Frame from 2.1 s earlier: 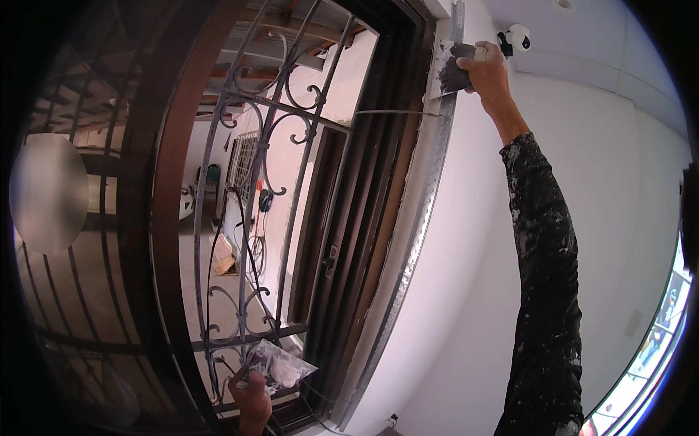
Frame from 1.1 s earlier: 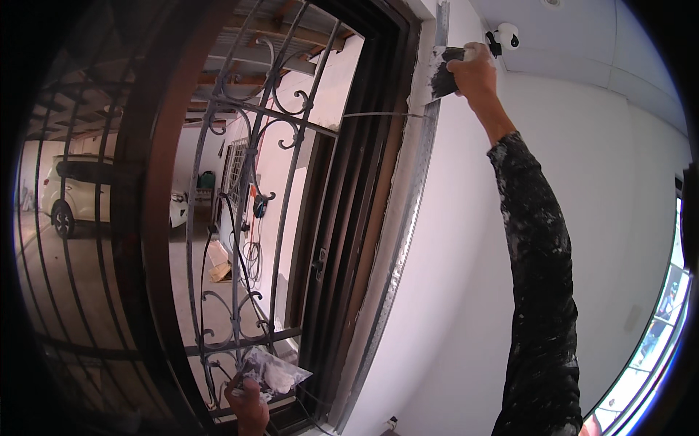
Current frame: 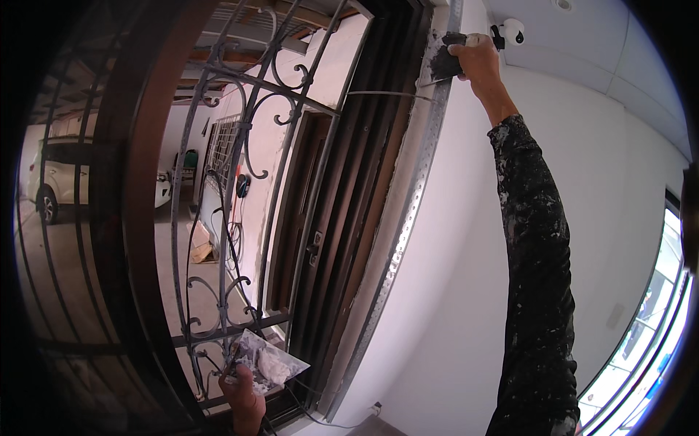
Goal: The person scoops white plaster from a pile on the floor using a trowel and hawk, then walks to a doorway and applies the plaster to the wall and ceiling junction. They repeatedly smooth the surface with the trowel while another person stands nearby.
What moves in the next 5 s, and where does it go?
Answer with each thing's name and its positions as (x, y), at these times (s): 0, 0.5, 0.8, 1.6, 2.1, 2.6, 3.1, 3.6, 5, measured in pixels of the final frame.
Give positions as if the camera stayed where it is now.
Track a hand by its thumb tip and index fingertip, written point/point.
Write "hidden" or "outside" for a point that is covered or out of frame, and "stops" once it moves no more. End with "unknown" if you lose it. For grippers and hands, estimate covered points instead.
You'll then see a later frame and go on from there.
wide metal putty knife with dark blade: (442, 59) (460, 55) (475, 50) (447, 44) (461, 42) (475, 57) (462, 39) (469, 14) (542, 246)
wide metal putty knife loaded with plaster: (268, 361) (271, 363) (278, 359) (275, 358) (281, 358) (287, 357) (283, 350) (280, 346) (383, 353)
left hand: (243, 367)/(234, 357) (243, 367)/(242, 354) (247, 362)/(252, 348) (255, 363)/(254, 353) (260, 365)/(252, 354) (267, 363)/(262, 351) (258, 352)/(261, 342) (257, 352)/(252, 345) (363, 339)/(372, 329)
right hand: (452, 47)/(468, 42) (465, 44)/(484, 43) (484, 32)/(489, 25) (455, 29)/(459, 31) (470, 29)/(480, 32) (472, 39)/(472, 30) (452, 20)/(456, 14) outside (541, 272)/(534, 258)

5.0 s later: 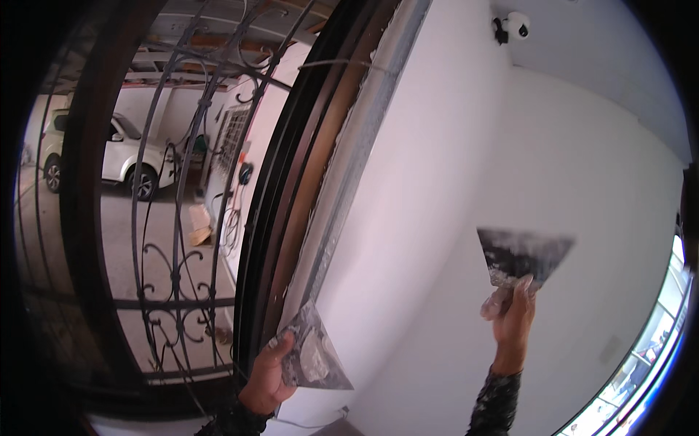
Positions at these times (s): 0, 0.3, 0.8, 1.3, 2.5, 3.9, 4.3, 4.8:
wide metal putty knife with dark blade: (522, 258) (515, 75) outside (419, 2) (412, 368) (423, 23) (469, 95) (390, 310)
wide metal putty knife loaded with plaster: (312, 353) (293, 350) (275, 351) (286, 359) (348, 322) (320, 344) (320, 330) (327, 294)
left hand: (290, 333)/(308, 326) (274, 325)/(298, 323) (259, 333)/(275, 331) (270, 348)/(276, 342) (340, 300)/(351, 295) (309, 321)/(326, 327) (304, 306)/(318, 310) (310, 268)/(333, 272)
right hand: (516, 290)/(510, 272) (519, 79)/(513, 59) outside (430, 9)/(417, 2) (433, 369)/(419, 361) (462, 14)/(422, 10) (508, 89)/(463, 69) (418, 320)/(390, 310)

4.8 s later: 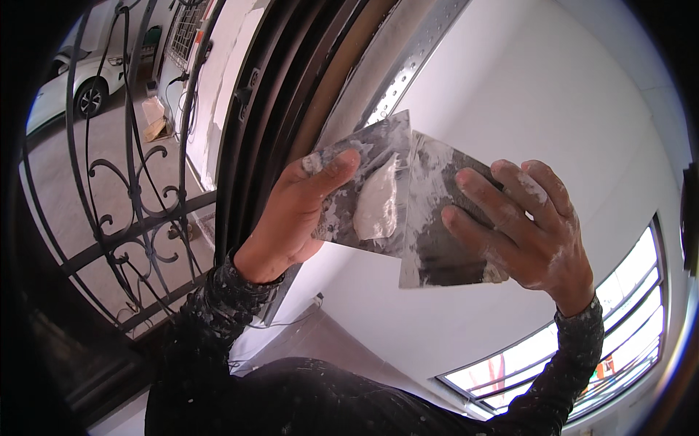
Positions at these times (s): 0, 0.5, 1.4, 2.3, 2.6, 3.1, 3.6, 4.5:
wide metal putty knife with dark blade: (446, 216) (470, 223) hidden hidden hidden hidden hidden hidden
wide metal putty knife loaded with plaster: (369, 191) (373, 201) (314, 234) (311, 232) (310, 233) (312, 236) (311, 231) (310, 238)
left hand: (351, 154)/(371, 158) (357, 163)/(372, 165) (295, 199)/(313, 205) stops
right hand: (474, 231)/(453, 217) (500, 246)/(474, 230) unknown

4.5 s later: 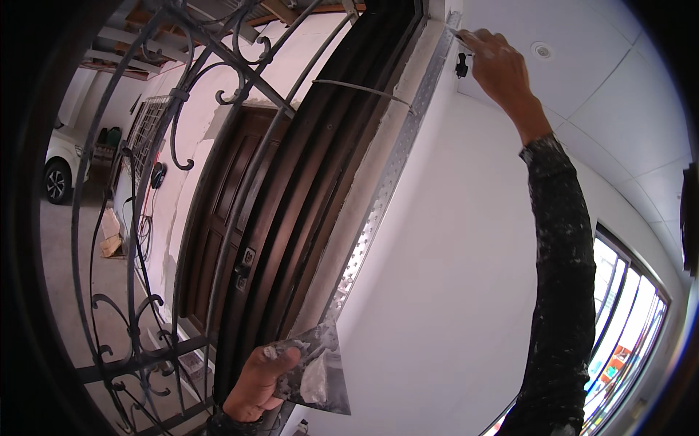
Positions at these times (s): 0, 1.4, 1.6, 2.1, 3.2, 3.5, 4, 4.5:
wide metal putty knife with dark blade: (461, 38) (424, 358) (399, 381) outside (424, 421) (396, 419) (413, 404) (407, 383)
wide metal putty knife loaded with plaster: (313, 372) (360, 397) (363, 405) outside outside (385, 435) (379, 432) (347, 410)
left hand: (295, 347)/(309, 347) (336, 376)/(347, 367) (348, 395)/(358, 384) outside/(334, 428) (377, 421)/(366, 421) (381, 421)/(376, 416) (375, 413)/(367, 412) (344, 398)/(340, 395)
right hand: (480, 51)/(468, 36) (438, 376)/(431, 374) (413, 400)/(399, 393) outside/(375, 435) (441, 424)/(433, 429) (404, 433)/(403, 432) (430, 405)/(424, 412) (421, 390)/(412, 379)

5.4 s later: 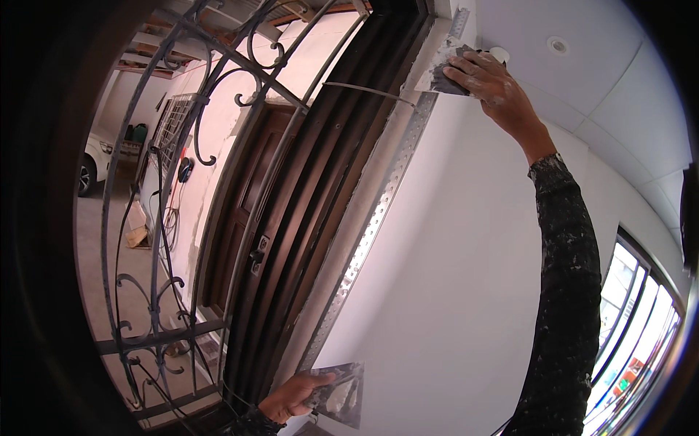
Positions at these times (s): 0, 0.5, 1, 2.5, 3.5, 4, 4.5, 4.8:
wide metal putty knife with dark blade: (446, 71) (431, 71) (446, 78) (498, 125) (428, 80) (443, 80) (435, 71) (444, 55)
wide metal putty knife loaded with plaster: (337, 392) (340, 393) (339, 394) (364, 364) stops
left hand: (334, 375)/(345, 379) (335, 375)/(344, 379) (335, 375)/(345, 376) (363, 341)/(368, 338) (361, 344)/(367, 344) stops
right hand: (476, 83)/(447, 69) (460, 81)/(433, 70) (481, 88)/(453, 75) (526, 146)/(501, 136) (456, 88)/(427, 85) (469, 90)/(433, 81) (461, 78)/(429, 72) (474, 65)/(437, 56)

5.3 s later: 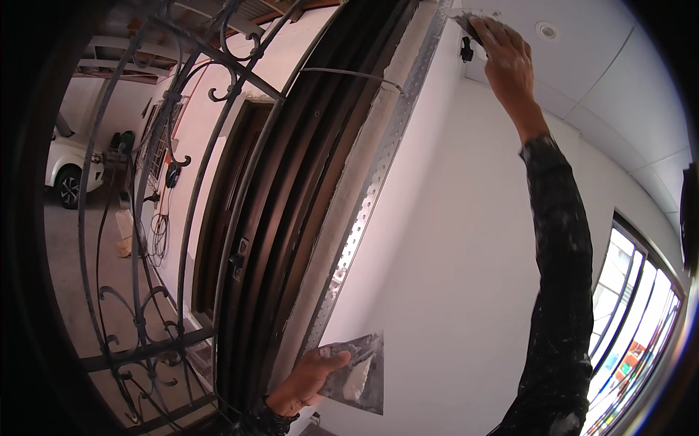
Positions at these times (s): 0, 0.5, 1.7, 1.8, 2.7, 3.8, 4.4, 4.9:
wide metal putty knife with dark blade: (467, 23) (415, 312) (421, 58) (422, 56) (449, 12) (446, 306) (519, 172) (470, 290)
wide metal putty knife loaded with plaster: (355, 372) (377, 332) (369, 361) (369, 362) (372, 363) (403, 339) (391, 358) (369, 320)
left hand: (353, 348)/(361, 349) (363, 317)/(374, 304) (365, 340)/(375, 341) (364, 340)/(376, 340) (364, 343)/(375, 344) (389, 323)/(392, 315) (382, 336)/(388, 328) (344, 297)/(364, 285)
right hand: (495, 45)/(472, 19) (438, 335)/(420, 320) (453, 69)/(413, 61) (453, 66)/(415, 59) (476, 25)/(444, 8) (453, 323)/(439, 318) (530, 196)/(528, 176) (478, 267)/(468, 257)

